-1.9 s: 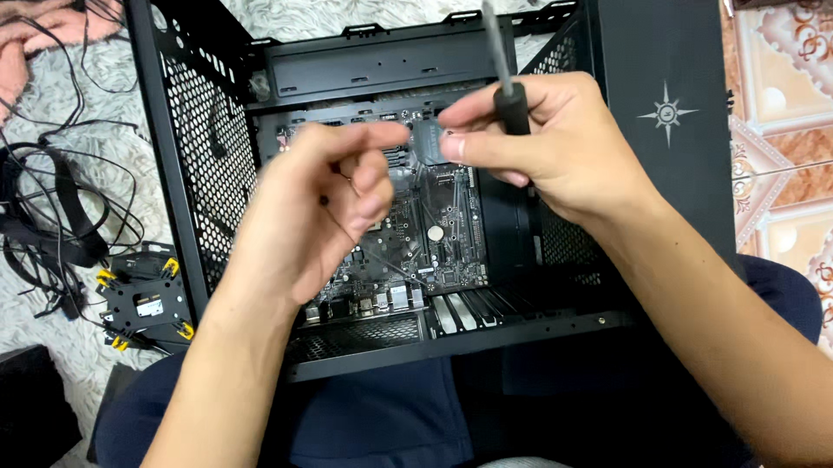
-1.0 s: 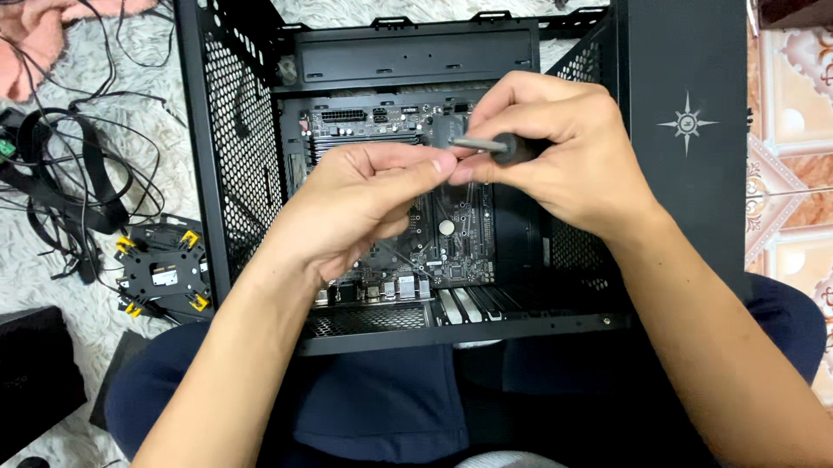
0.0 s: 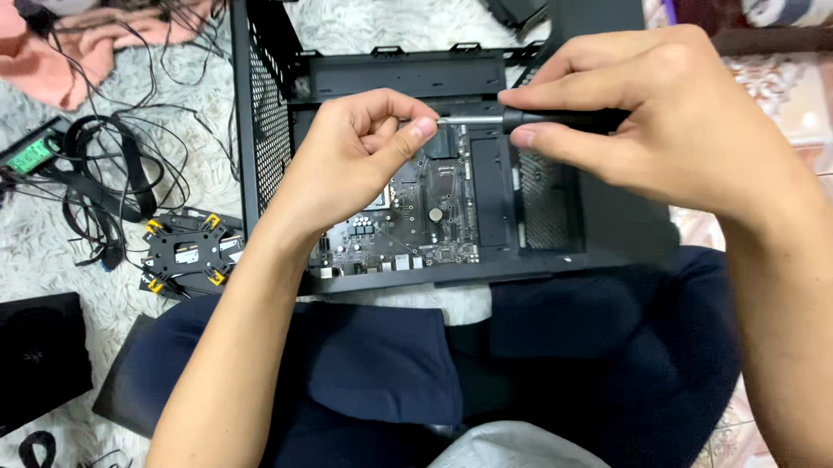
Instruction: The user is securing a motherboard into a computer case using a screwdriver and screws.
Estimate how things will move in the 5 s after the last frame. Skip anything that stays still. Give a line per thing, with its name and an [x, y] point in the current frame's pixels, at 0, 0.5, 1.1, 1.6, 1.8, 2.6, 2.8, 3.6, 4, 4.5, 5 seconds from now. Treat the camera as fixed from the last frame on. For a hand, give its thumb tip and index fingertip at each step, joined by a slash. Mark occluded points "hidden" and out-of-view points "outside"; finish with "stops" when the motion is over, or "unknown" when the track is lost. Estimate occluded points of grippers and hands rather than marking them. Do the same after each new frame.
black-handled screwdriver: [527, 120] [564, 162] [533, 132] [519, 110] [495, 99] [452, 65] [469, 82] hidden hidden hidden hidden
small black screw: [437, 121] [459, 153] [442, 133] [413, 113] [397, 102] [365, 82] [380, 89] hidden hidden hidden hidden
left hand: [430, 124]/[436, 130] [449, 154]/[454, 159] [432, 134]/[436, 137] [405, 122]/[412, 122] [391, 112]/[397, 114] [357, 84]/[359, 90] [374, 93]/[377, 93] [361, 91]/[367, 120] [347, 188]/[337, 178] [334, 196]/[317, 184] [322, 240]/[306, 232]
right hand: [515, 137]/[506, 106] [550, 182]/[536, 142] [522, 148]/[508, 118] [502, 127]/[489, 87] [476, 128]/[458, 75] [446, 73]/[438, 63] [459, 110]/[451, 70] [499, 194]/[484, 170] [491, 241]/[485, 244] [494, 243]/[503, 256] [482, 253]/[492, 260]

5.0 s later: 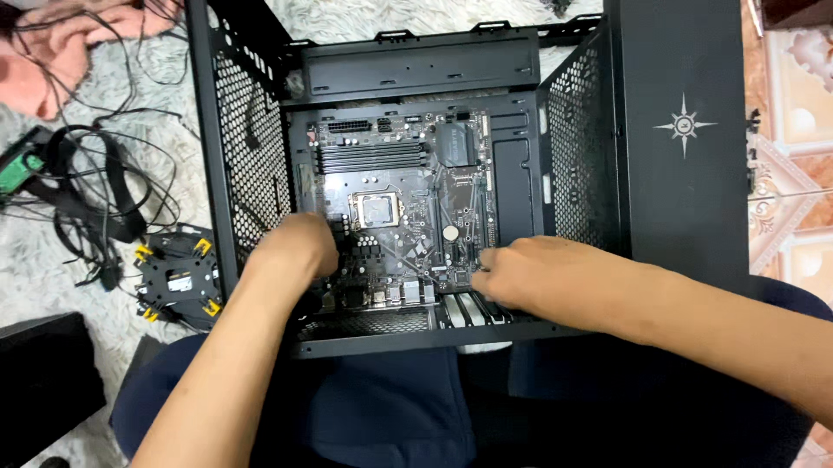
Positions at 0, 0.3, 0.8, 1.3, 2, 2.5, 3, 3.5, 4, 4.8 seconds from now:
left hand: [322, 257]/[305, 244] [328, 286]/[312, 271] [308, 306]/[305, 294] [309, 177]/[309, 160] [340, 281]/[349, 268] [314, 316]/[333, 304] [334, 300]/[330, 294] [417, 295]/[420, 289] [430, 287]/[438, 284] [430, 289]/[435, 287]
right hand: [500, 286]/[511, 294] [517, 277]/[509, 285] [491, 306]/[520, 297] [504, 297]/[504, 308] [519, 285]/[518, 298] [515, 285]/[512, 296] [521, 283]/[535, 286] [499, 275]/[510, 287] [484, 273]/[492, 290] [473, 284]/[490, 301]

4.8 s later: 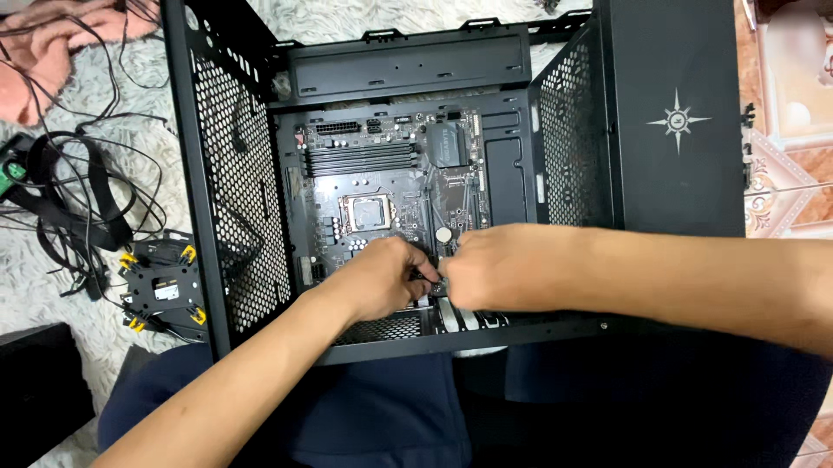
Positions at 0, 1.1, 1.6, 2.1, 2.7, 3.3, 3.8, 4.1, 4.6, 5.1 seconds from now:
black-handled screwdriver: hidden hidden hidden [506, 195] [621, 214] [610, 217] [623, 228] [617, 238] [606, 254] [599, 248]
left hand: [426, 286]/[431, 283] [432, 287]/[414, 291] [431, 289]/[412, 284] [382, 270]/[393, 272] [470, 286]/[457, 278] [470, 288]/[453, 282] [351, 254]/[329, 253] [334, 285]/[309, 277] [334, 295]/[287, 277] [342, 296]/[293, 314]
right hand: [469, 280]/[486, 296] [431, 318]/[487, 305] [439, 306]/[482, 319] [552, 175]/[527, 178] [678, 222]/[688, 206] [666, 225]/[678, 212] [678, 247]/[668, 215] unknown

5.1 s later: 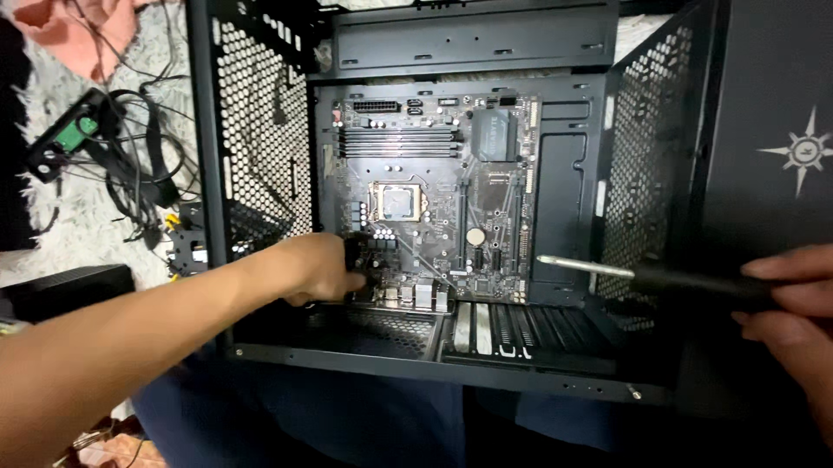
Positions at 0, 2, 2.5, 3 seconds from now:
black-handled screwdriver: [666, 279] [538, 258] [473, 302] [469, 325]
left hand: [366, 283]/[315, 294] [464, 402]/[492, 398] [444, 339]/[437, 384] [447, 338]/[442, 370]
right hand: [754, 311]/[761, 304] [507, 285]/[495, 280] [494, 314]/[502, 325] [506, 323]/[511, 324]

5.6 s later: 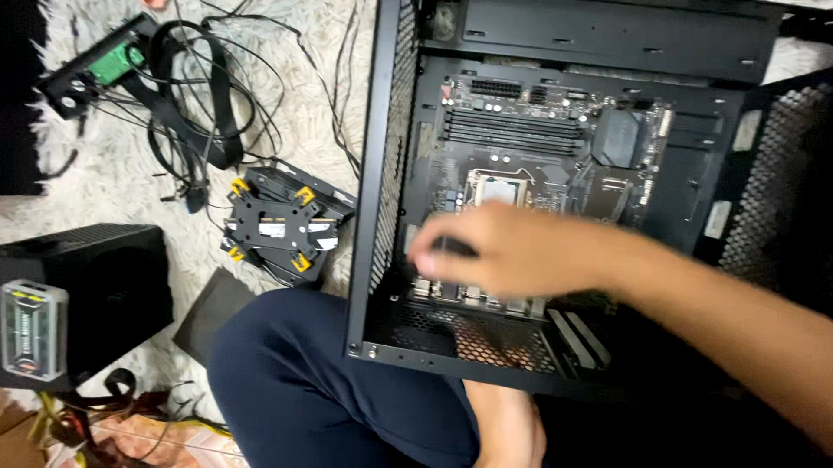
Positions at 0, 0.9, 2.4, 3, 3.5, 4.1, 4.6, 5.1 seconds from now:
black-handled screwdriver: [452, 247] hidden [679, 87] [586, 93] [598, 105] outside outside outside
left hand: [499, 385]/[515, 415] [558, 334]/[568, 354] outside [80, 145]/[50, 109] [70, 137]/[49, 110] [158, 156]/[79, 42] [387, 92]/[384, 99] [420, 121]/[417, 178]
right hand: [432, 264]/[420, 264] [648, 345]/[642, 357] [680, 121]/[642, 107] [598, 110]/[599, 103] [654, 104]/[618, 97] outside outside outside

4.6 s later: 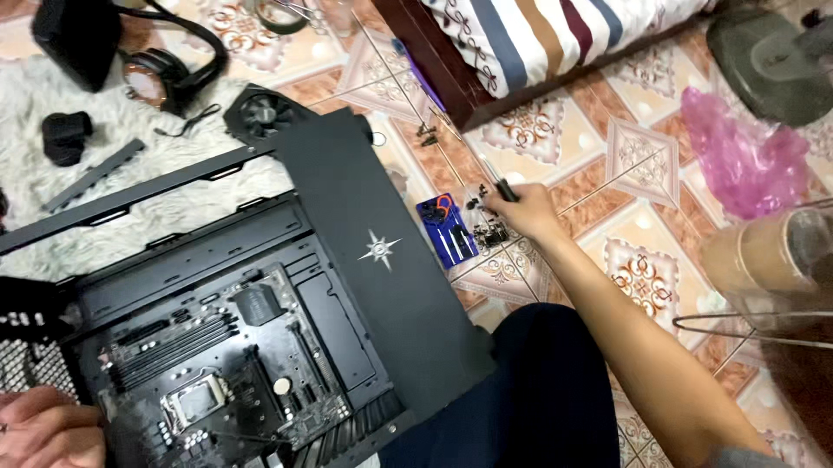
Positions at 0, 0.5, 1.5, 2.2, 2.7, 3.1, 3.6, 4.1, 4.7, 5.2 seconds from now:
black-handled screwdriver: [504, 189] [507, 179] [341, 411] [320, 371] [266, 290] [151, 389] [147, 407] [147, 411] [151, 402] [155, 408]
left hand: [5, 403]/[0, 411] [56, 401]/[88, 442] [300, 455]/outside outside/[220, 443] [208, 404]/[257, 418] [215, 458]/[233, 448] [197, 466]/outside [200, 448]/outside [187, 459]/outside [182, 457]/outside
right hand: [484, 202]/[487, 204] [489, 187]/[496, 203] [303, 457]/[302, 454] [289, 418]/[295, 424] [244, 340]/[256, 332] [167, 385]/[161, 381] [163, 379]/[155, 384] [154, 391]/[150, 390] [157, 391]/[154, 385] [165, 386]/[161, 387]

